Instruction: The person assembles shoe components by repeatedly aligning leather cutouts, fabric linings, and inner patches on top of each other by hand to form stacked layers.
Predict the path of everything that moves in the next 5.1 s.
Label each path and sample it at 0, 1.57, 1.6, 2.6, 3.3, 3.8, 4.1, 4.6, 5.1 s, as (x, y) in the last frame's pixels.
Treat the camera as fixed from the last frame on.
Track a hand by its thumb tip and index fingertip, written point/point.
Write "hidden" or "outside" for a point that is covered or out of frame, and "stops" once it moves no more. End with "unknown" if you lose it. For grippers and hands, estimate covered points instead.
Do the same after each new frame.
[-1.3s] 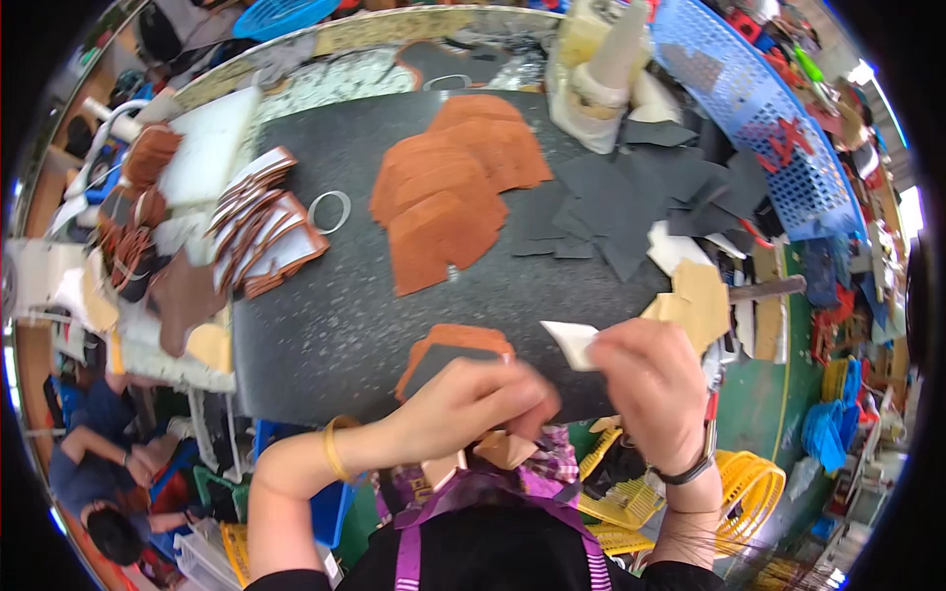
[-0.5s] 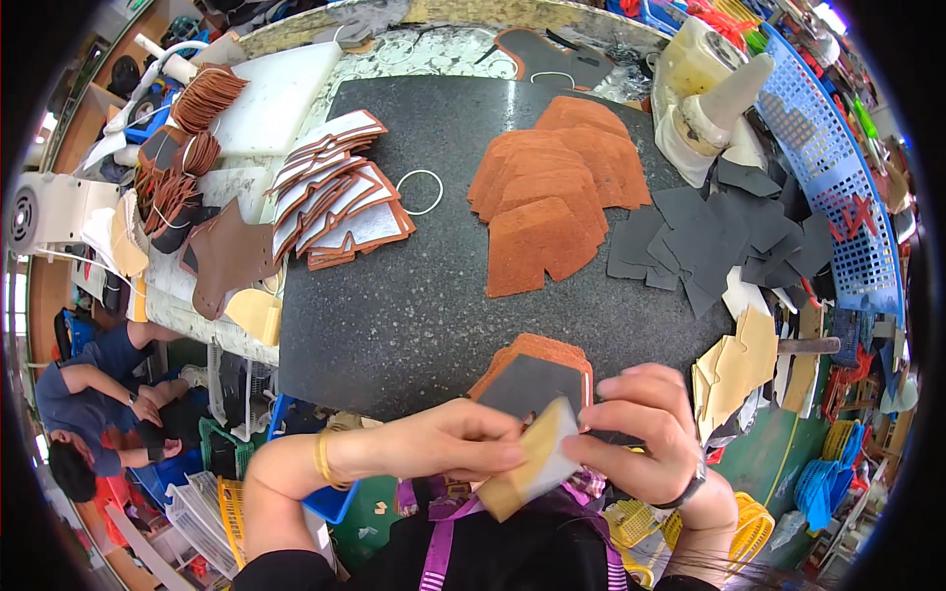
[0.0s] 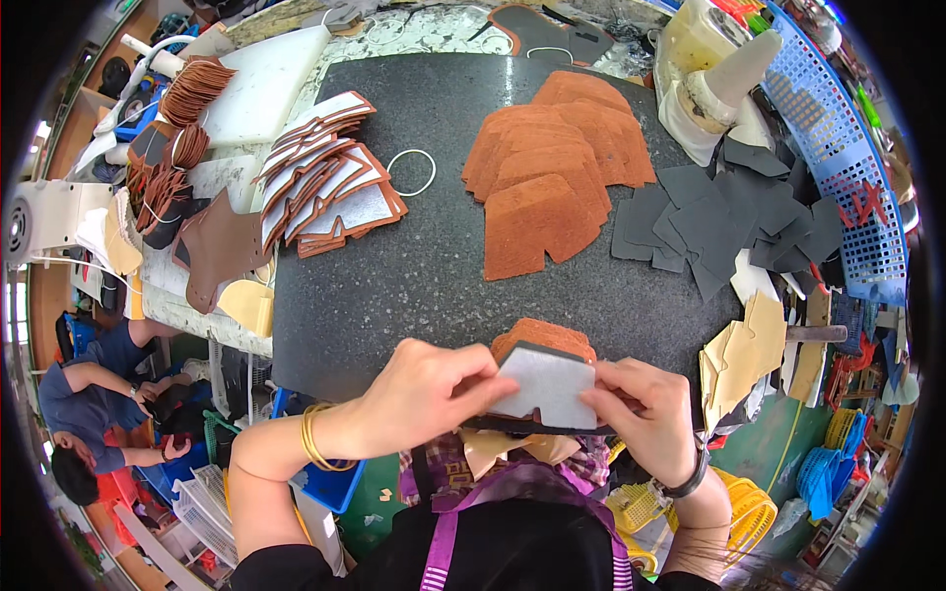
white notched adhesive patch: (544, 389) (568, 415) stops
brown leather cutout: (538, 225) (556, 366) (556, 370) (562, 351) (558, 359) (547, 337) stops
dark gray fabric lining: hidden hidden hidden (564, 446) (578, 383) (556, 378) (556, 379) (554, 379) (578, 387)
left hand: (501, 389)/(485, 389) (527, 345)/(531, 307) (534, 329)/(538, 290) (498, 392)/(502, 380) (516, 363)/(497, 369) (515, 382)/(490, 385) (518, 386)/(481, 390) (517, 388)/(483, 392) (549, 430)/(601, 331)
right hand: (584, 403)/(583, 374) (717, 255)/(719, 231) (722, 263)/(723, 241) (602, 445)/(588, 424) (606, 391)/(604, 371) (590, 379)/(598, 334) (588, 379)/(597, 335) (583, 379)/(595, 332) (618, 386)/(637, 345)

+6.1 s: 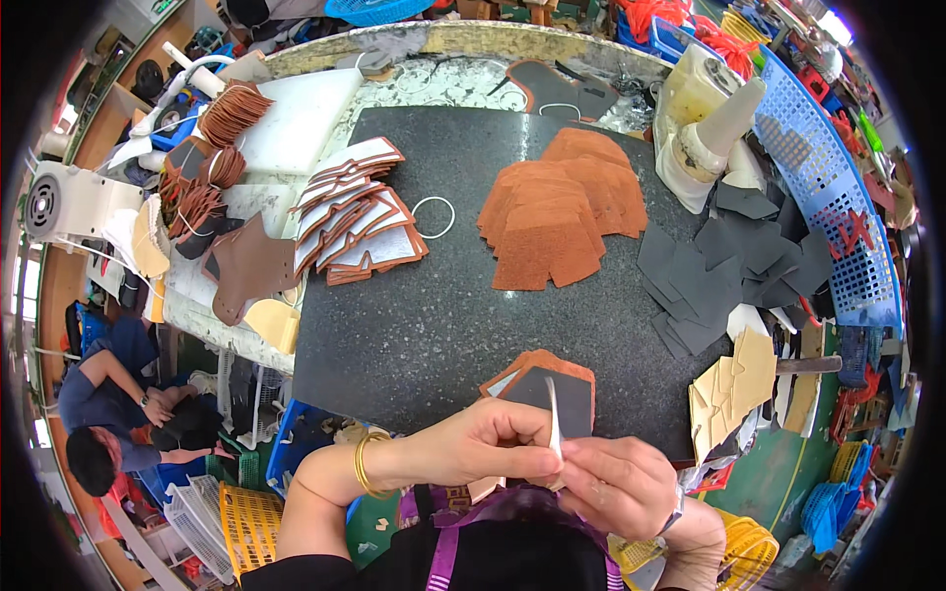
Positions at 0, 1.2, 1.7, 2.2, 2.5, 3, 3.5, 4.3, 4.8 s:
white notched adhesive patch: (554, 424) (551, 408) (540, 404) (506, 427) (506, 427) (506, 427) (506, 427) (506, 427) hidden
brown leather cutout: (545, 253) (545, 253) (545, 253) (546, 292) (563, 411) (563, 411) (563, 411) (544, 360) (557, 366)
dark gray fabric lining: hidden hidden hidden hidden hidden (662, 259) (594, 390) (542, 399) (547, 402)
left hand: (553, 458)/(546, 478) (530, 401)/(495, 401) (517, 353)/(493, 340) (501, 292)/(495, 266) (562, 365)/(581, 322) (638, 323)/(645, 302) (565, 373)/(558, 368) (504, 395)/(488, 400) (502, 392)/(481, 385)
right hand: (575, 476)/(568, 459) (578, 416)/(593, 357) (571, 411)/(589, 386) (690, 310)/(701, 295) (684, 307)/(687, 301) (743, 284)/(741, 275) (614, 408)/(624, 381) (570, 405)/(585, 372) (569, 407)/(588, 369)

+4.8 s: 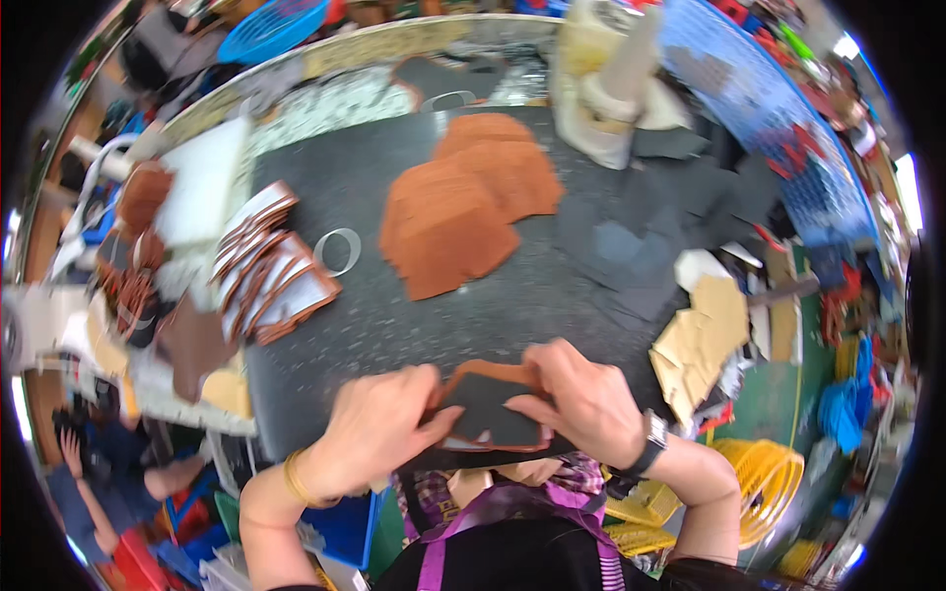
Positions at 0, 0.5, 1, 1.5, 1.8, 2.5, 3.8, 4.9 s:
brown leather cutout: (491, 371) (513, 382) (470, 379) (470, 379) (470, 379) (470, 379) (321, 213) hidden
dark gray fabric lining: (492, 409) (509, 416) (454, 412) hidden hidden hidden hidden hidden
white notched adhesive patch: hidden (711, 297) (583, 391) (501, 422) (504, 444) (489, 420) (346, 291) (252, 209)
tan backing paper: hidden hidden hidden (537, 444) (510, 449) (512, 474) hidden hidden
left hand: (447, 408)/(424, 407) (501, 460)/(510, 431) (562, 436)/(569, 439) (513, 422)/(506, 449) (497, 441)/(485, 469) (461, 419)/(442, 420) (315, 271)/(300, 220) (401, 282)/(392, 258)
right hand: (519, 406)/(527, 364) (691, 324)/(714, 301) (606, 423)/(592, 408) (548, 458)/(527, 443) (535, 436)/(510, 426) (534, 425)/(542, 352) (482, 388)/(475, 302) (602, 250)/(602, 233)

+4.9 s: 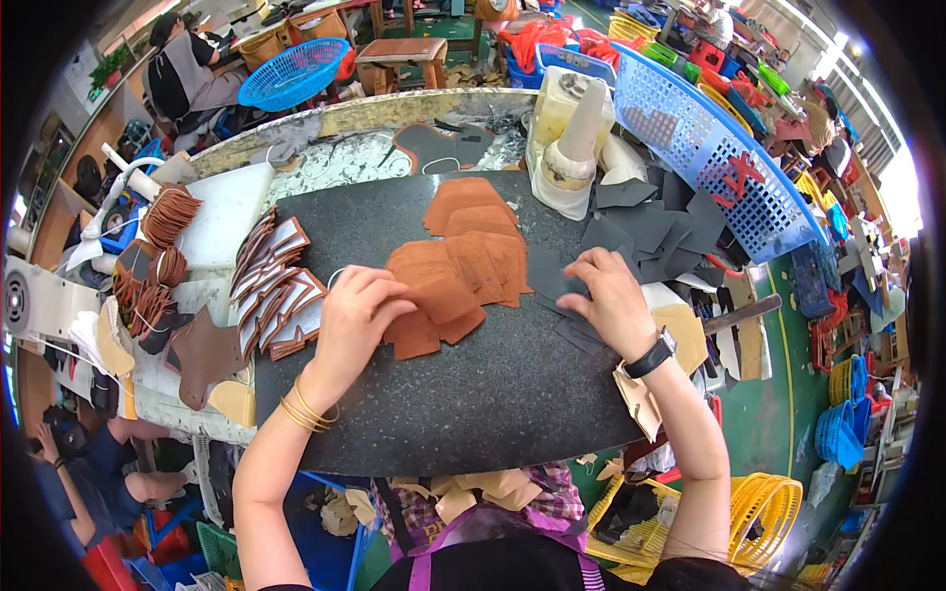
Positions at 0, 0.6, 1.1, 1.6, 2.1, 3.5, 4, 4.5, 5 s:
brown leather cutout: (435, 293) (473, 413) (473, 413) (470, 380) stops
dark gray fabric lining: (553, 278) (554, 311) (477, 421) (476, 417) (476, 419) (463, 403) (463, 403) hidden hidden
white notched adhesive patch: hidden hidden hidden hidden hidden (485, 440) (473, 429) (471, 405) (458, 417)
left hand: (403, 311)/(397, 290) (521, 310)/(521, 278) (451, 415)/(434, 430) (454, 408)/(435, 422) (452, 413)/(419, 403) (487, 453)/(489, 475) (450, 447)/(432, 449) (461, 417)/(436, 429) (408, 316)/(395, 292)
right hand: (571, 288)/(570, 274) (572, 316)/(565, 291) (513, 414)/(511, 380) (514, 414)/(512, 373) (509, 417)/(503, 381) (514, 475)/(499, 447) (523, 439)/(524, 424) (513, 415)/(508, 366) (532, 373)/(532, 355)

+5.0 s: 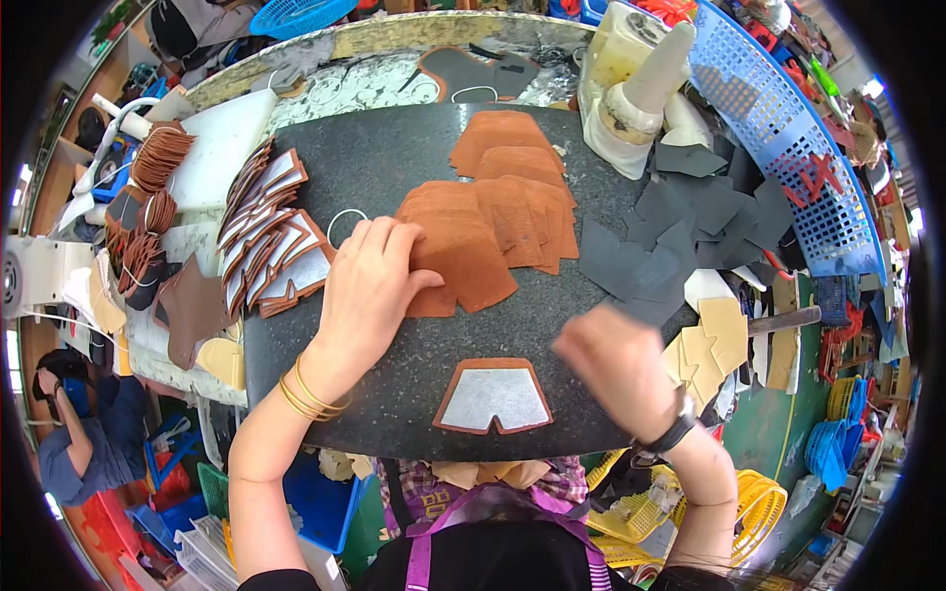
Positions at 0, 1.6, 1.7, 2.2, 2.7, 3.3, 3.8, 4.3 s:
brown leather cutout: (455, 270) (489, 358) (492, 358) (491, 359) (488, 356) (510, 362) (497, 359) (485, 355)
dark gray fabric lining: hidden (488, 396) (489, 395) (500, 398) (498, 386) (509, 404) (480, 399) (451, 394)
white notched adhesive patch: hidden hidden hidden hidden hidden hidden (726, 322) (578, 396)
left hand: (426, 272)/(412, 244) (460, 392)/(436, 395) (462, 392)/(438, 395) (480, 420)/(466, 407) (498, 423)/(503, 392) (502, 415)/(499, 384) (547, 425)/(537, 406) (595, 403)/(583, 421)
right hand: (565, 356)/(569, 336) (521, 399)/(524, 361) (522, 399)/(526, 361) (519, 398)/(524, 365) (535, 387)/(527, 369) (698, 297)/(699, 283) (737, 337)/(753, 317) (625, 406)/(603, 392)

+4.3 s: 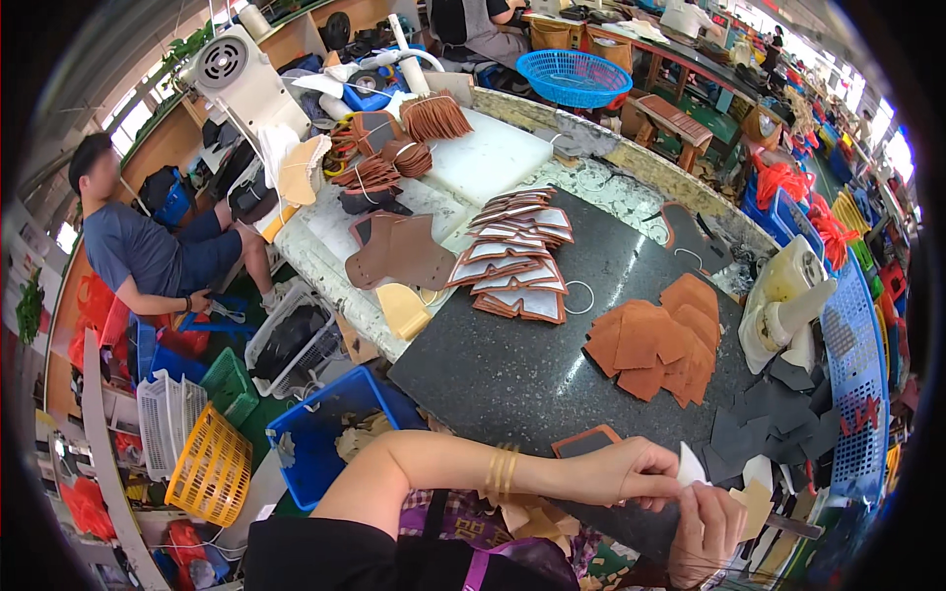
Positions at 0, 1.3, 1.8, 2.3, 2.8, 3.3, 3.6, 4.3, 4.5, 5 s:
brown leather cutout: (587, 434) (587, 434) (607, 447) (616, 444) hidden hidden hidden hidden hidden hidden
white notched adhesive patch: (690, 468) (609, 459) (610, 459) (607, 480) stops
brown leather cutout: (647, 337) (647, 337) (647, 337) (640, 402) (610, 474) (618, 437) (616, 438) (609, 442) (609, 442) (614, 427)
dark gray fabric lining: hidden (735, 437) (735, 437) (735, 437) (749, 427) (593, 460) (602, 470) (597, 480) (610, 451) (598, 456)
left hand: (676, 493)/(656, 507) (578, 457)/(553, 451) (574, 464)/(551, 449) (595, 394)/(615, 391) (632, 456)/(657, 442) (594, 437)/(575, 434) (599, 437)/(593, 443) (563, 431)/(542, 428) (587, 438)/(562, 444) (572, 444)/(544, 451)
right hand: (687, 508)/(687, 486) (610, 489)/(643, 447) (607, 487)/(632, 452) (637, 423)/(641, 403) (744, 447)/(750, 432) (631, 476)/(631, 468) (625, 485)/(631, 469) (631, 500)/(630, 488) (633, 464)/(638, 447) (619, 464)/(642, 435)

